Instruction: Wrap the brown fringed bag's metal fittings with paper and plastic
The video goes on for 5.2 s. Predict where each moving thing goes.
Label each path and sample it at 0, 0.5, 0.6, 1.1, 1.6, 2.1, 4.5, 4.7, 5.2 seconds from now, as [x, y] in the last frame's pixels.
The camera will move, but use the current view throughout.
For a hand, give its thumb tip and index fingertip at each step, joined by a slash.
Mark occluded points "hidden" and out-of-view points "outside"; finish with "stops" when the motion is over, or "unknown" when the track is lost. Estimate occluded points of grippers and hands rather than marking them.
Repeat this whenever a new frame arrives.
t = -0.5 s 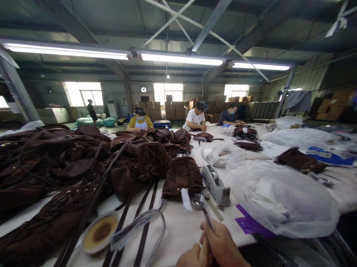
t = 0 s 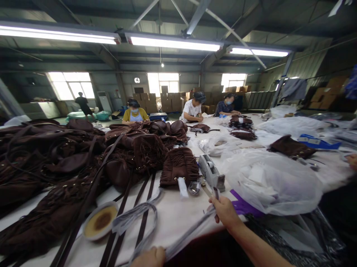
plastic-wrapped strap: [150, 226] [149, 224] [150, 223] [146, 222] [146, 214] [147, 213] [152, 208] [152, 208] [155, 203]
right hand: [211, 195]/[210, 202] [199, 205]/[198, 214] [201, 207]/[200, 212] [201, 219]/[198, 223] [194, 217]/[187, 211] [201, 213]/[193, 206] [194, 208]/[194, 211] [193, 213]/[191, 215] [192, 214]/[193, 216]

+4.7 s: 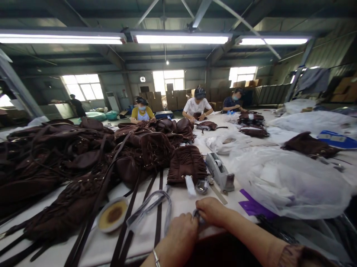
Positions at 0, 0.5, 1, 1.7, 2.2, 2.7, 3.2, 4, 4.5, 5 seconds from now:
plastic-wrapped strap: [161, 204] [164, 200] [163, 199] [161, 204] [157, 218] [160, 230] [156, 234] [158, 241] [159, 232] [195, 220]
left hand: [192, 228]/[197, 222] [199, 227]/[201, 222] [198, 225]/[199, 222] [199, 229]/[199, 226] [198, 224]/[198, 222] [197, 224]/[198, 221] [191, 224]/[195, 223] [198, 225]/[199, 220] [193, 228]/[193, 227] [193, 234]/[192, 229]

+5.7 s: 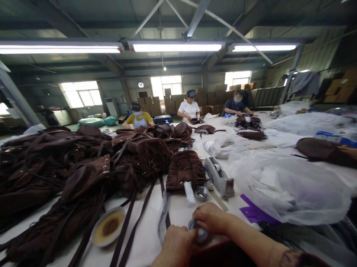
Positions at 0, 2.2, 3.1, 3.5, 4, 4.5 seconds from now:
plastic-wrapped strap: [196, 230] [203, 221] [204, 228] [195, 217] [192, 233] [190, 234]
brown fringed bag: [186, 171] [186, 171] [186, 171] [186, 171] [183, 175] [183, 180]
left hand: [194, 244]/[193, 239] [160, 207]/[167, 200] [197, 231]/[200, 227] [195, 232]/[197, 228] [187, 248]/[185, 236] [186, 245]/[186, 237]
right hand: [199, 224]/[198, 224] [210, 214]/[208, 216] [204, 219]/[206, 221] [197, 216]/[202, 219] [189, 223]/[191, 224] [190, 223]/[192, 224]

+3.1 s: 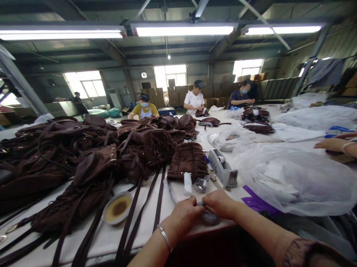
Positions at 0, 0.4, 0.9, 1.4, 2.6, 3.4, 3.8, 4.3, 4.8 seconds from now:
plastic-wrapped strap: [206, 214] [197, 204] [194, 217] [192, 218] [194, 207] [194, 208] [194, 207] [187, 200] [180, 200]
brown fringed bag: [187, 162] [187, 162] [188, 164] [187, 169] stops
thin paper strip: [218, 186] [218, 186] [218, 186] [218, 186] [226, 192] [231, 197] [223, 208] [210, 212] [186, 207]
left hand: [199, 216]/[203, 212] [197, 216]/[199, 213] [190, 229]/[188, 219] [189, 227]/[188, 220] [189, 219]/[194, 216] [189, 217]/[194, 216] [191, 222]/[196, 215] [184, 212]/[188, 209] [176, 206]/[175, 195]
right hand: [206, 206]/[208, 207] [200, 202]/[204, 205] [192, 209]/[194, 209] [193, 208]/[194, 210] [234, 198]/[232, 200] [241, 195]/[238, 199] [227, 218]/[231, 223] [218, 214]/[219, 220] [194, 208]/[196, 213]

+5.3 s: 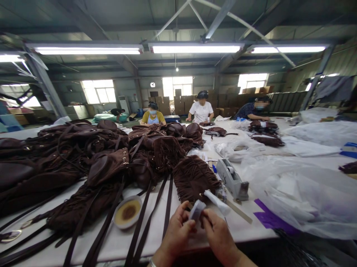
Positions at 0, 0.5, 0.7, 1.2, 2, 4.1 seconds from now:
left hand: [194, 221]/[189, 203] [193, 225]/[197, 218] [192, 226]/[196, 221] [194, 228]/[195, 219] [194, 226]/[199, 222] unknown
right hand: [203, 216]/[199, 219] [201, 216]/[198, 218] [203, 221]/[200, 222] [200, 217]/[199, 222] [203, 222]/[202, 226] [212, 219]/[209, 219]

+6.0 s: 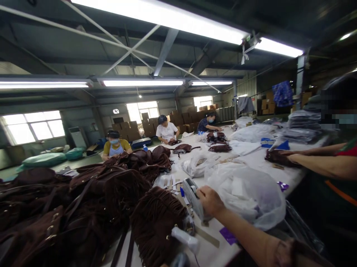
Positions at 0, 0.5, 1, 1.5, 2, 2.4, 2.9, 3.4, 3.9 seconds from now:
plastic-wrapped strap: hidden hidden outside outside outside outside [169, 265] [167, 264] [162, 259]
right hand: [198, 192]/[200, 202] [204, 200]/[205, 205] [208, 209]/[209, 214] outside outside outside outside outside outside

